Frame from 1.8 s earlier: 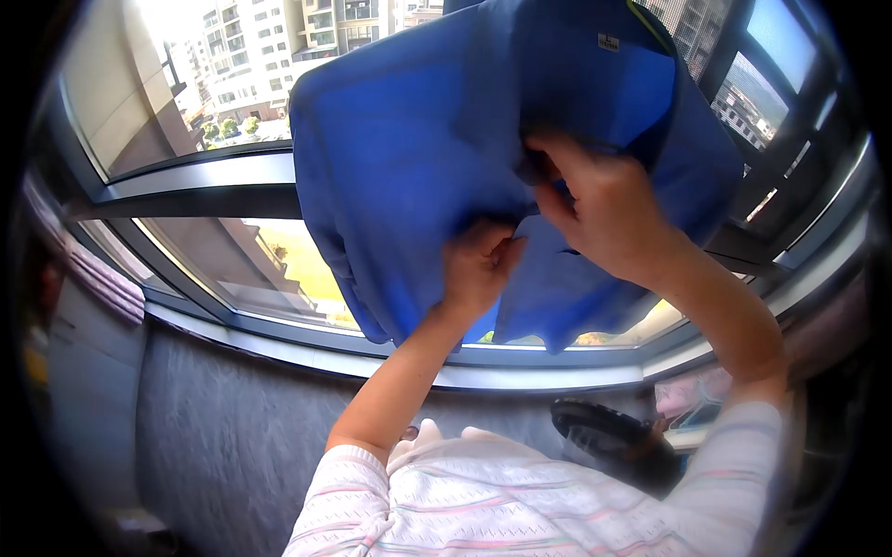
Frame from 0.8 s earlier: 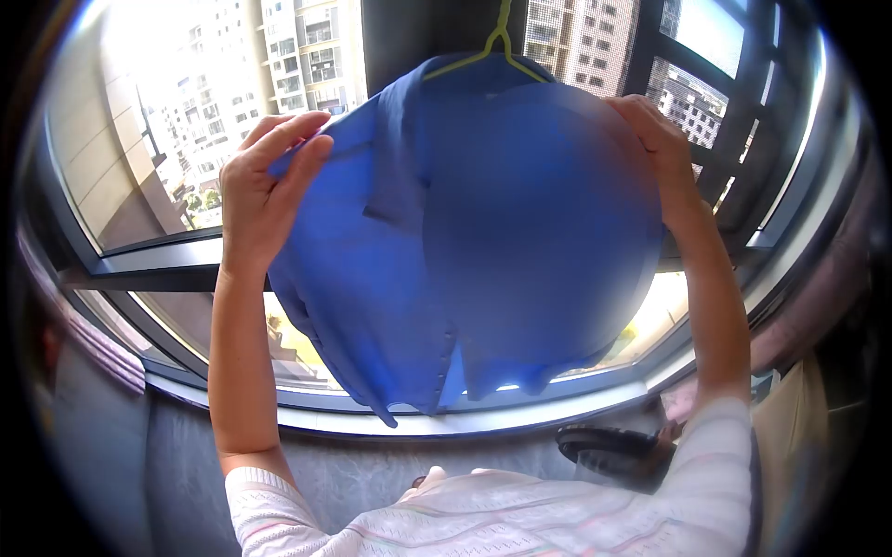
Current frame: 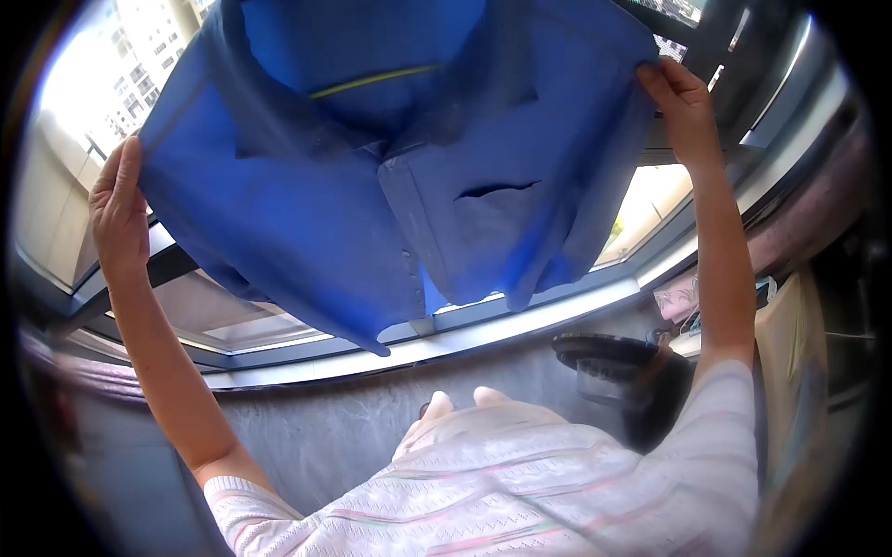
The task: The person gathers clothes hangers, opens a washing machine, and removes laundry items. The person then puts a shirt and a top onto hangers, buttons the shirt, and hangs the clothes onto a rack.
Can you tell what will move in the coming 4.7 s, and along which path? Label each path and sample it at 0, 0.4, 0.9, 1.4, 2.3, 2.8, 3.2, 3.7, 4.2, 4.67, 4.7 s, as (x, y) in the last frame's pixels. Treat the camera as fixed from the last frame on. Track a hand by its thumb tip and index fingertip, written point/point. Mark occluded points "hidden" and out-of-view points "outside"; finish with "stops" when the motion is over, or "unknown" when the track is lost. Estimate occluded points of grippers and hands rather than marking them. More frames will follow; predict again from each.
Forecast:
blue button-up shirt: (397, 174) (406, 200) (414, 207) (396, 230) (376, 236) (382, 241) (393, 238) (384, 246) stops
left hand: (128, 150)/(142, 134) (121, 157)/(134, 145) (247, 288)/(244, 278) (245, 344)/(244, 336) (248, 381)/(249, 371) (255, 357)/(247, 344) (411, 319)/(403, 306) (398, 324)/(399, 315) (394, 331)/(397, 322) (387, 332)/(392, 321) (387, 331)/(393, 320)
right hand: (643, 73)/(633, 61) (652, 37)/(627, 38) (626, 218)/(622, 191) (641, 220)/(639, 217) (433, 296)/(433, 291) (425, 299)/(419, 285) (428, 310)/(422, 303) (413, 313)/(411, 310) (411, 320)/(413, 319) (411, 323)/(419, 328) (411, 322)/(419, 328)

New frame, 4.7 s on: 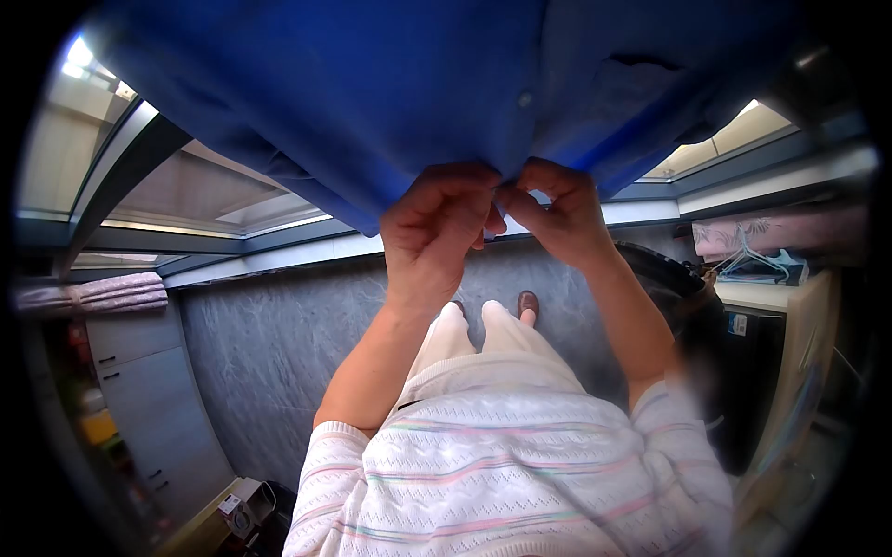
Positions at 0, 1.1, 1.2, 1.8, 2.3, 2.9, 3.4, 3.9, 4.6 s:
blue button-up shirt: (474, 95) (475, 92) (478, 94) (477, 98) (469, 108) (458, 134) (458, 134) (458, 134) (453, 105)
left hand: (476, 203)/(487, 187) (476, 207)/(480, 212) (472, 210)/(474, 211) (481, 191)/(483, 177) (472, 223)/(475, 200) (432, 263)/(433, 253) (326, 306)/(325, 299) (320, 297)/(318, 291) (367, 202)/(347, 177)
right hand: (501, 195)/(511, 204) (511, 177)/(513, 191) (515, 178)/(513, 186) (523, 183)/(522, 173) (500, 217)/(496, 215) (509, 245)/(509, 240) (395, 288)/(387, 276) (426, 257)/(432, 255) (491, 180)/(495, 173)

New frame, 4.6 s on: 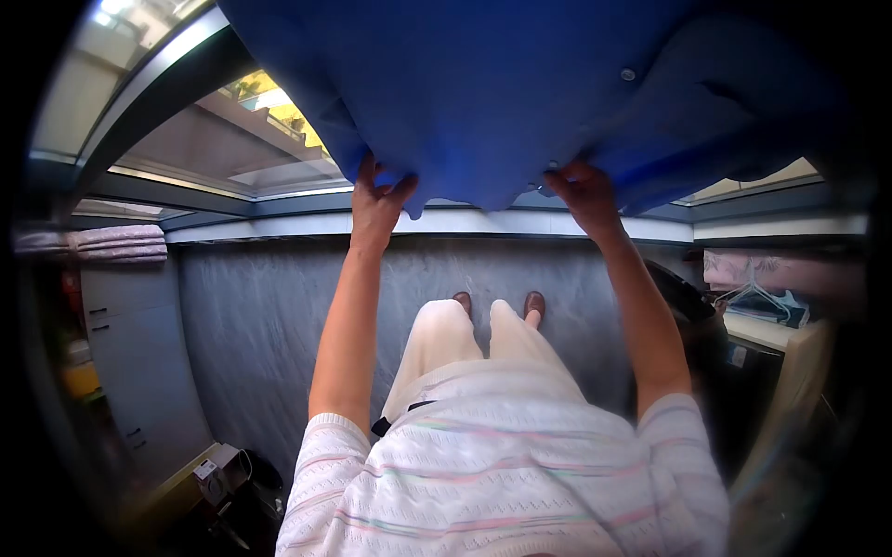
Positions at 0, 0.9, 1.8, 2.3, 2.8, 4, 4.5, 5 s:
blue button-up shirt: (530, 97) (587, 51) (578, 42) (571, 21) (569, 25) (553, 1) (541, 29) (513, 38)
left hand: (414, 181)/(395, 151) (640, 112)/(640, 88) (632, 99)/(631, 88) (625, 85)/(622, 66) (664, 78)/(649, 55) (772, 46)/(775, 28) unknown
right hand: (547, 180)/(551, 173) (662, 170)/(662, 162) (700, 183)/(696, 172) (702, 169)/(698, 155) (744, 151)/(738, 132) unknown

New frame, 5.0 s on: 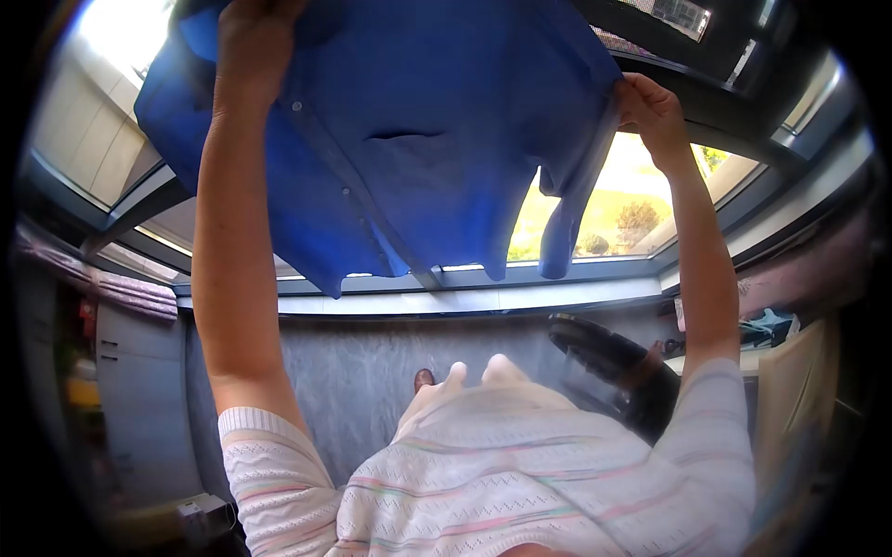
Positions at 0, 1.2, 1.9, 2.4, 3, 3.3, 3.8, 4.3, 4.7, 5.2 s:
blue button-up shirt: (390, 139) (413, 512) stops
white T-shirt: hidden hidden (680, 454) (677, 454) (676, 454) (652, 469) (644, 521) outside outside outside
left hand: outside (424, 296)/(421, 278) (543, 501)/(545, 499) (535, 509)/(537, 507) (533, 510)/(535, 508) (527, 505)/(529, 503) (584, 517)/(597, 506) (668, 555)/(677, 536) outside/(624, 556) outside
right hand: (616, 87)/(600, 84) (567, 482)/(564, 480) (662, 464)/(662, 462) (682, 454)/(692, 446) (671, 460)/(672, 460) (656, 491)/(657, 488) (697, 545)/(700, 536) outside outside outside

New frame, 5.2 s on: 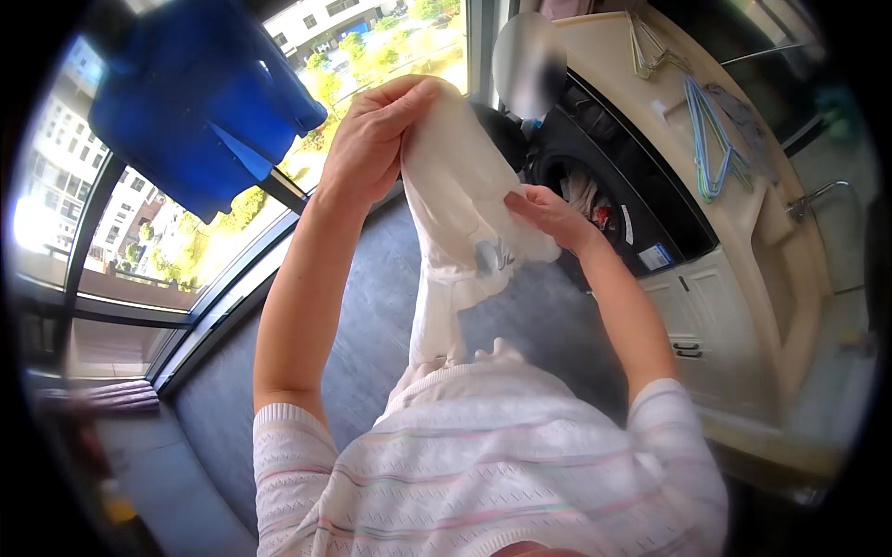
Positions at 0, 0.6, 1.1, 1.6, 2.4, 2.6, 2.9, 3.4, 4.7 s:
white T-shirt: (460, 216) (374, 226) (427, 225) (488, 244) (573, 188) (583, 183) (544, 228) (397, 257) (399, 256)
left hand: (426, 85)/(448, 89) (314, 169)/(326, 174) (373, 171)/(382, 172) (369, 196)/(372, 199) (439, 262)/(444, 232) (460, 258)/(466, 239) (406, 237)/(412, 241) (404, 210)/(423, 204) (375, 236)/(389, 227)
right hand: (506, 204)/(494, 204) (480, 174)/(469, 165) (533, 164)/(511, 152) (573, 184)/(570, 150) unknown

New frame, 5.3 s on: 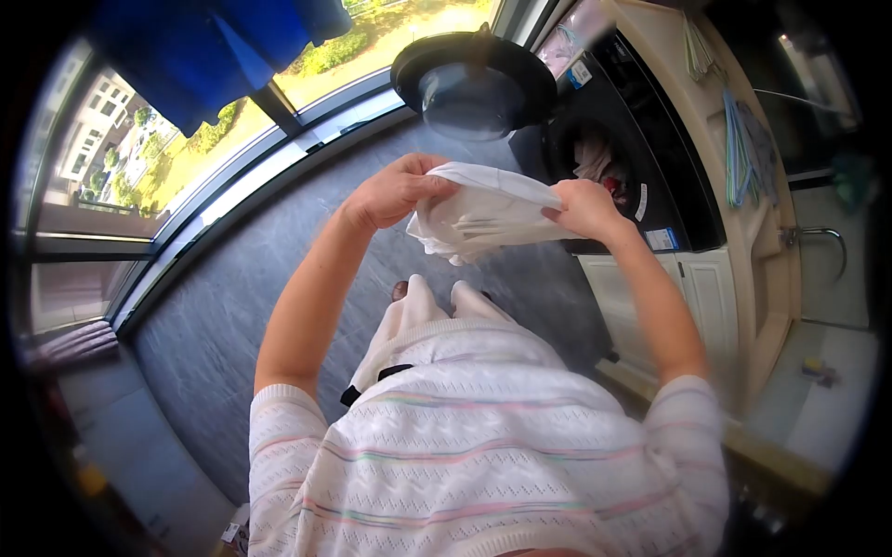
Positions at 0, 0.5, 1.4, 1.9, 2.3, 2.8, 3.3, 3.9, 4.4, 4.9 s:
white T-shirt: (485, 212) (500, 206) (555, 252) (536, 242) (479, 227) (510, 202) (565, 182) (524, 192) (536, 209) (553, 231)
left hand: (459, 184)/(469, 183) (464, 200)/(472, 197) (616, 337)/(607, 339) (615, 351)/(615, 342) (473, 192)/(480, 181) (425, 183)/(421, 170) (484, 267)/(493, 241) (402, 140)/(416, 123) (431, 138)/(453, 127) (435, 221)/(471, 233)
right hand: (547, 215)/(548, 201) (563, 170)/(560, 163) (496, 228)/(489, 201) (486, 195)/(477, 164) (506, 253)/(485, 226) (545, 195)/(530, 163) (590, 158)/(597, 124) (584, 182)/(574, 164) (545, 226)/(562, 181) (565, 225)/(562, 173)

